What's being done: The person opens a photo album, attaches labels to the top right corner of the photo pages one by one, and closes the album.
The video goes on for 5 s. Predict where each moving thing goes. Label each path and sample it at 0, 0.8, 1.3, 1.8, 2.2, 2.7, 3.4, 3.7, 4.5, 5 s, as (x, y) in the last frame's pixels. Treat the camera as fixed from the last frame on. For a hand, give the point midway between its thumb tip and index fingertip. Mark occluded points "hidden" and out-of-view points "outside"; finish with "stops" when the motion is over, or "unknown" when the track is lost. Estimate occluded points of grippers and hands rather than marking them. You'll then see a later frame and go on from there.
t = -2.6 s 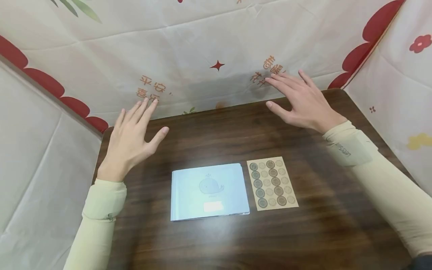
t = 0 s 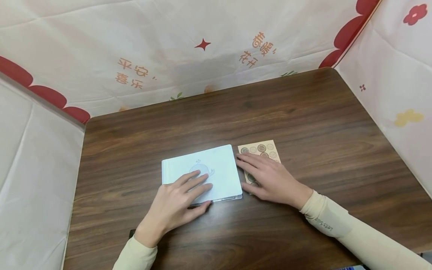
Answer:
light blue photo album: (202, 174) (194, 176) (168, 178) (158, 181) (156, 184) (158, 184) (161, 185) (160, 185) (156, 186) (156, 186)
left hand: (217, 194) (178, 189) (127, 201) (139, 189) (149, 189) (151, 190) (170, 194) (170, 195) (161, 191) (164, 190)
right hand: (245, 173) (232, 185) (229, 185) (226, 185) (224, 185) (221, 186) stops

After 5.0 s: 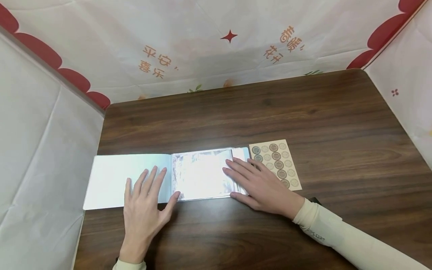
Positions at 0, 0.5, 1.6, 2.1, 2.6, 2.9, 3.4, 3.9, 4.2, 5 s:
left hand: (180, 182) (185, 185) (229, 177) (271, 179) (278, 180) (279, 183) (277, 183) (278, 182) stops
right hand: (234, 182) (234, 184) (297, 163) (295, 167) (294, 169) (293, 170) (292, 172) (292, 172) (292, 171) (304, 156)

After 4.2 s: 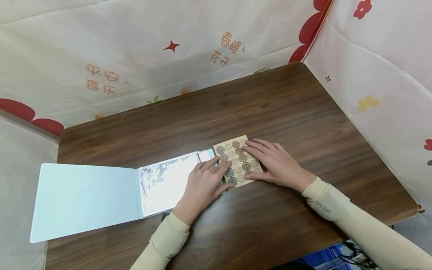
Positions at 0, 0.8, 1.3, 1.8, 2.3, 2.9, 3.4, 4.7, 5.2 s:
brown sheet of round stickers: (238, 161) (241, 161) (239, 161) (244, 167) (245, 168) (246, 166) (246, 169) stops
dark round sticker: (220, 150) (223, 151) (219, 145) (226, 152) (230, 151) (231, 152) (229, 152) (237, 152) (238, 152)
left hand: (240, 173) (240, 172) (224, 154) (234, 161) (235, 160) (236, 160) (235, 161) (235, 160) (233, 157)
right hand: (251, 162) (259, 147) (258, 149) (244, 156) (236, 157) (237, 157) (237, 159) (244, 154) (246, 153)

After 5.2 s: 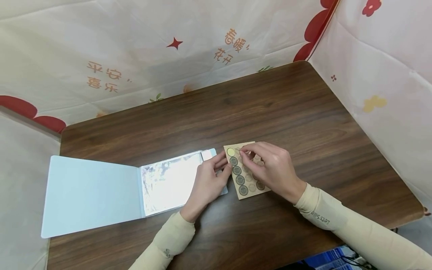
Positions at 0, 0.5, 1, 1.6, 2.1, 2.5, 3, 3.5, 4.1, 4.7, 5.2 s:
dark round sticker: (242, 151) (240, 151) (231, 148) (212, 150) (191, 153) (187, 154) stops
left hand: (237, 157) (236, 164) (192, 182) (182, 183) (180, 181) (179, 180) (179, 180) (179, 181) (179, 181) (179, 182) (181, 184)
right hand: (250, 153) (249, 152) (240, 149) (220, 151) (201, 156) (197, 156) (197, 156) (197, 157) (197, 158) stops

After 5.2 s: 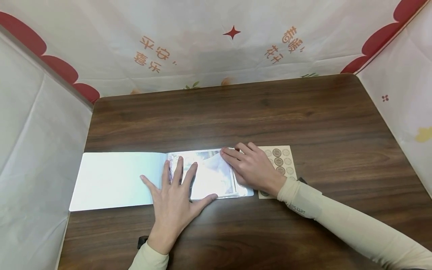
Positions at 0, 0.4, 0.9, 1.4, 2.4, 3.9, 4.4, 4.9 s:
left hand: (212, 180) (211, 182) (210, 183) (209, 182) (207, 186) (162, 183) stops
right hand: (233, 158) (245, 161) (243, 172) (242, 174) (243, 173) (231, 184) (230, 183) (235, 186)

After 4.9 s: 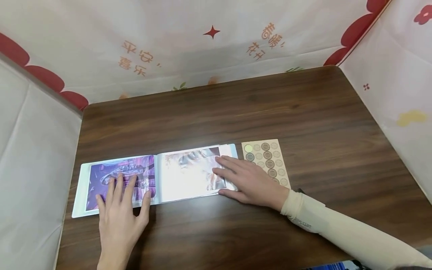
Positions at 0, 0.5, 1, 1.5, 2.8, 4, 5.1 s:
brown sheet of round stickers: (266, 164) (266, 164) (266, 164) (266, 166) (266, 168) (268, 176) (271, 181)
left hand: (150, 185) (185, 180) (254, 178) (269, 180) (260, 158) (272, 161) (269, 158)
right hand: (224, 181) (240, 173) (280, 163) (281, 170) (280, 171) (277, 163) (281, 161)

